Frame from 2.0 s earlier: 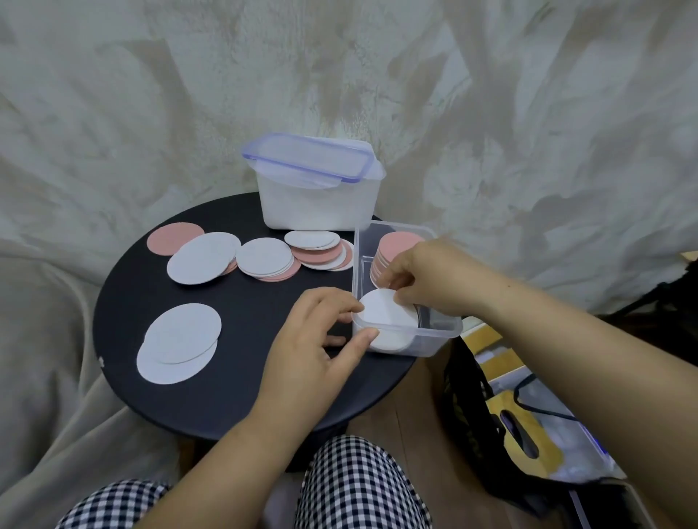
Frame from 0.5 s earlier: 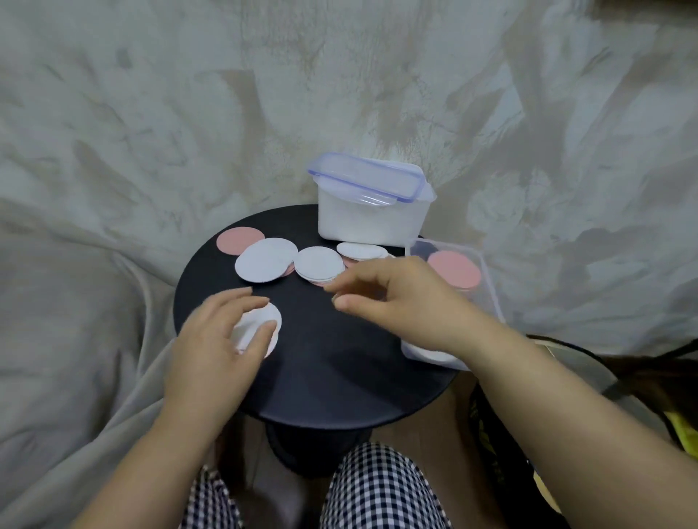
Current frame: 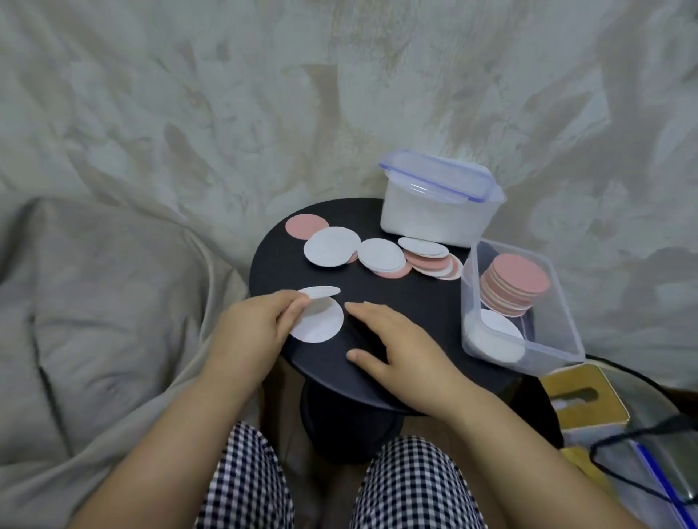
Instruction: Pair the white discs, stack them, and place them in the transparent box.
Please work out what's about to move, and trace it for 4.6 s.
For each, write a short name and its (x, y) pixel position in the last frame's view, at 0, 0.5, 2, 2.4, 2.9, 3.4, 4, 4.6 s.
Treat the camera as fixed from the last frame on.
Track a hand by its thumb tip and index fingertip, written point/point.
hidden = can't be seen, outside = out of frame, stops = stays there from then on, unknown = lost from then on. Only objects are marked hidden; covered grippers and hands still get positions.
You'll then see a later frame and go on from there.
white disc: (317, 292) (284, 291) (321, 293) (316, 288) (354, 310) (389, 329) (389, 332) (384, 334)
white disc: (317, 322) (326, 357) (322, 291) (317, 286) (359, 307) (388, 329) (388, 331) (383, 333)
white disc: (380, 253) (380, 253) (375, 268) (386, 293) (378, 313) (387, 331) (387, 333) (382, 335)
left hand: (310, 298)/(309, 299) (259, 282)/(274, 285) (313, 295)/(304, 293) (305, 286)/(300, 284) (354, 305)/(366, 281) (377, 337)/(372, 284) (364, 331)/(371, 320) (352, 335)/(355, 311)
right hand: (344, 348)/(336, 297) (318, 389)/(321, 339) (370, 282)/(373, 270) (401, 289)/(391, 281) (394, 305)/(392, 280) (401, 333)/(405, 288) (406, 335)/(409, 315) (413, 330)/(403, 303)

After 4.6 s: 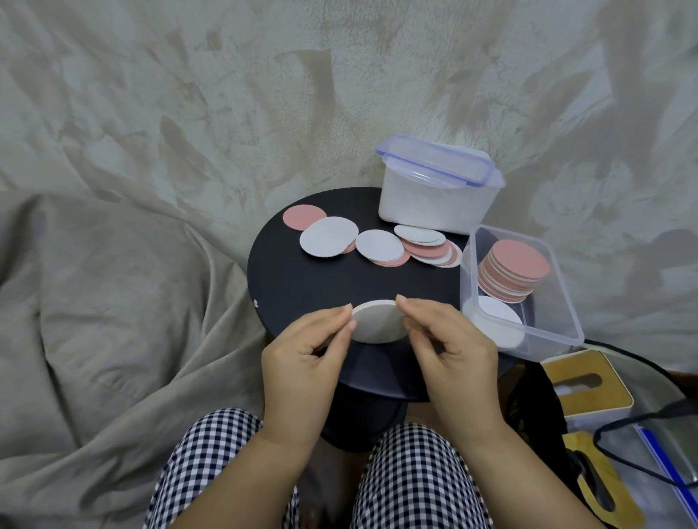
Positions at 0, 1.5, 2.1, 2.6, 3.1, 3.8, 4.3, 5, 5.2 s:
white disc: (378, 323) (511, 305) (498, 316) stops
white disc: (326, 238) (326, 238) (326, 238) (326, 238) (326, 238) (330, 236) (322, 263) (334, 288) (308, 273)
white disc: (418, 233) (418, 233) (418, 233) (418, 233) (418, 233) (432, 236) (408, 244) (378, 272) (373, 289)
white disc: (378, 244) (378, 244) (378, 244) (378, 244) (378, 244) (374, 242) (370, 257) (350, 297) (334, 297)
pink disc: (394, 261) (394, 261) (394, 261) (394, 261) (394, 261) hidden hidden (355, 317) (363, 313)
pink disc: (453, 255) (453, 255) (453, 255) (453, 255) (453, 255) (449, 256) (446, 257) (429, 275) (423, 282)
white disc: hidden hidden hidden hidden (478, 255) (461, 260) (452, 263) (426, 280) (431, 284)
left hand: (348, 324)/(350, 300) (496, 320)/(491, 308) (493, 321)/(489, 311) (496, 321)/(492, 310) (493, 322)/(492, 308) (338, 259)/(331, 231) (328, 268)/(330, 250) (320, 279)/(329, 267) (295, 261)/(312, 258)
right hand: (409, 317)/(398, 290) (524, 285)/(509, 278) (509, 297)/(491, 288) (501, 309)/(484, 291) (510, 309)/(494, 292) (365, 245)/(384, 216) (371, 260)/(395, 237) (356, 301)/(371, 262) (369, 306)/(368, 274)

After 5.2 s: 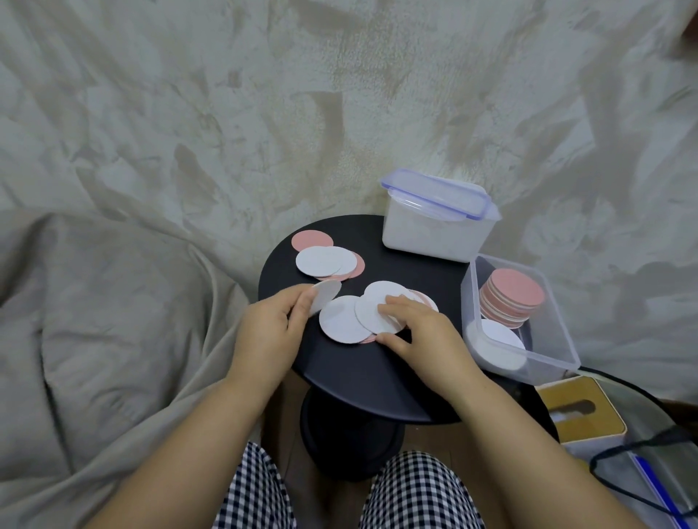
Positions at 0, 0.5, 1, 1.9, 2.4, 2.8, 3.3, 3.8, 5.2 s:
white disc: (322, 297) (345, 314) (293, 327) (348, 347) (426, 354) (424, 353) (424, 351) (419, 351) hidden
white disc: (378, 313) (379, 320) (304, 311) (348, 327) (419, 355) (414, 354) (413, 353) (409, 354) hidden
white disc: (342, 320) (346, 319) (350, 319) (373, 328) (421, 357) (417, 356) (416, 355) (412, 355) (505, 335)
left hand: (311, 285)/(325, 282) (326, 291)/(345, 295) (288, 308)/(289, 304) (347, 325)/(344, 316) (405, 358)/(416, 312) (390, 355)/(393, 322) (387, 355)/(389, 332) (381, 357)/(387, 344) (498, 347)/(491, 331)
right hand: (377, 329)/(375, 298) (404, 299)/(396, 307) (348, 336)/(354, 297) (398, 304)/(386, 310) (434, 357)/(438, 313) (439, 361)/(442, 327) (442, 355)/(443, 323) (435, 359)/(437, 326) (511, 321)/(502, 315)

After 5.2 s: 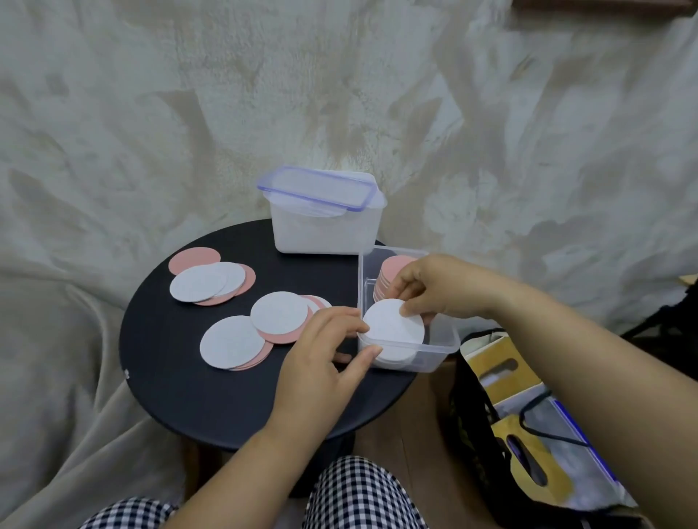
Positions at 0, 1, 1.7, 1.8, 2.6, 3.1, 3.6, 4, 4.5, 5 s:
white disc: (231, 341) (231, 341) (231, 341) (231, 341) (226, 345) (192, 339) (231, 351) (186, 343) (192, 342) (270, 366)
white disc: (279, 312) (279, 312) (279, 312) (279, 312) (278, 344) (293, 336) (243, 348) (189, 340) (194, 339) (271, 359)
pink disc: (286, 335) (286, 335) (286, 335) (286, 335) (286, 335) (286, 335) (281, 334) (277, 333) (271, 343) (281, 352)
left hand: (378, 345)/(371, 329) (379, 347)/(376, 332) (317, 328)/(318, 312) (266, 327)/(270, 311) (232, 363)/(221, 327) (161, 340)/(179, 342) (217, 352)/(219, 344) (173, 344)/(168, 348) (177, 343)/(175, 341) (252, 359)/(258, 323)
right hand: (399, 311)/(387, 307) (398, 328)/(379, 311) (343, 297)/(332, 286) (301, 309)/(289, 298) (272, 368)/(270, 323) (303, 343)/(291, 329) (263, 341)/(257, 324) (263, 366)/(274, 309) (289, 328)/(274, 340) (293, 337)/(283, 313)

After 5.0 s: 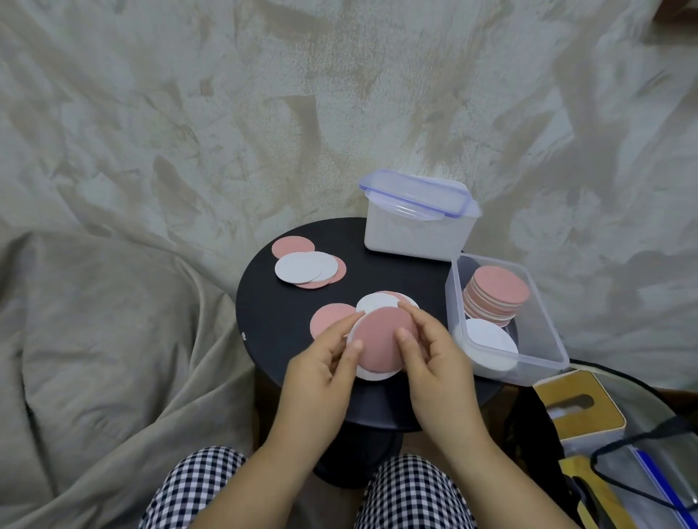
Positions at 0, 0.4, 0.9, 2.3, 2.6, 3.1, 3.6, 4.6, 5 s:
white disc: (374, 350) (392, 353) (392, 351) hidden hidden hidden hidden hidden hidden
white disc: (374, 345) (390, 356) (387, 353) hidden hidden hidden hidden hidden hidden
pink disc: (384, 339) (389, 359) (387, 356) (496, 334) (490, 339) stops
white disc: (377, 301) (377, 301) (377, 301) (377, 301) (377, 301) (377, 301) (377, 301) (374, 315) (381, 336)
left hand: (358, 342)/(367, 310) (365, 362)/(368, 316) (365, 359)/(363, 321) (488, 351)/(479, 339) (486, 351)/(478, 339) (487, 352)/(479, 339) (485, 352)/(477, 340) (353, 348)/(335, 317) (338, 352)/(331, 318)
right hand: (395, 328)/(391, 304) (410, 362)/(406, 312) (410, 359)/(403, 314) (497, 318)/(489, 308) (491, 320)/(475, 312) (497, 323)/(474, 310) (495, 331)/(476, 316) (360, 328)/(358, 283) (368, 352)/(365, 319)

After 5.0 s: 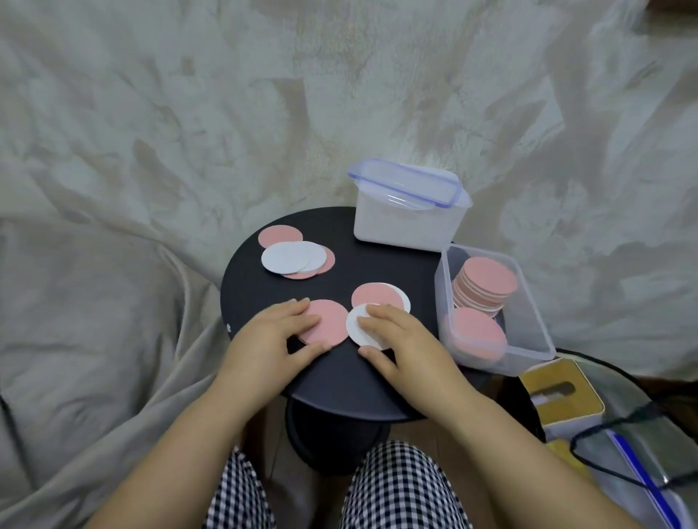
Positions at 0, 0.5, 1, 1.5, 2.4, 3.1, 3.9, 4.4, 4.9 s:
pink disc: (322, 323) (302, 302) (341, 307) (242, 295) (344, 336) (374, 344) (374, 343) (376, 344) hidden
white disc: (370, 326) (372, 332) (362, 332) (271, 306) (353, 356) (375, 344) (374, 344) (372, 345) hidden
pink disc: hidden (314, 331) (315, 335) (316, 339) (376, 349) (375, 346) (374, 346) (372, 347) (505, 304)
left hand: (326, 342)/(320, 308) (284, 313)/(289, 303) (331, 326)/(338, 322) (245, 313)/(246, 309) (347, 363)/(348, 349) (350, 350)/(355, 308) (340, 349)/(345, 331) (342, 349)/(350, 329) (477, 340)/(472, 318)
right hand: (357, 342)/(354, 308) (379, 342)/(368, 324) (378, 311)/(376, 297) (294, 432)/(315, 318) (392, 329)/(392, 330) (390, 345)/(388, 300) (401, 346)/(393, 310) (403, 348)/(396, 320) (533, 300)/(524, 274)

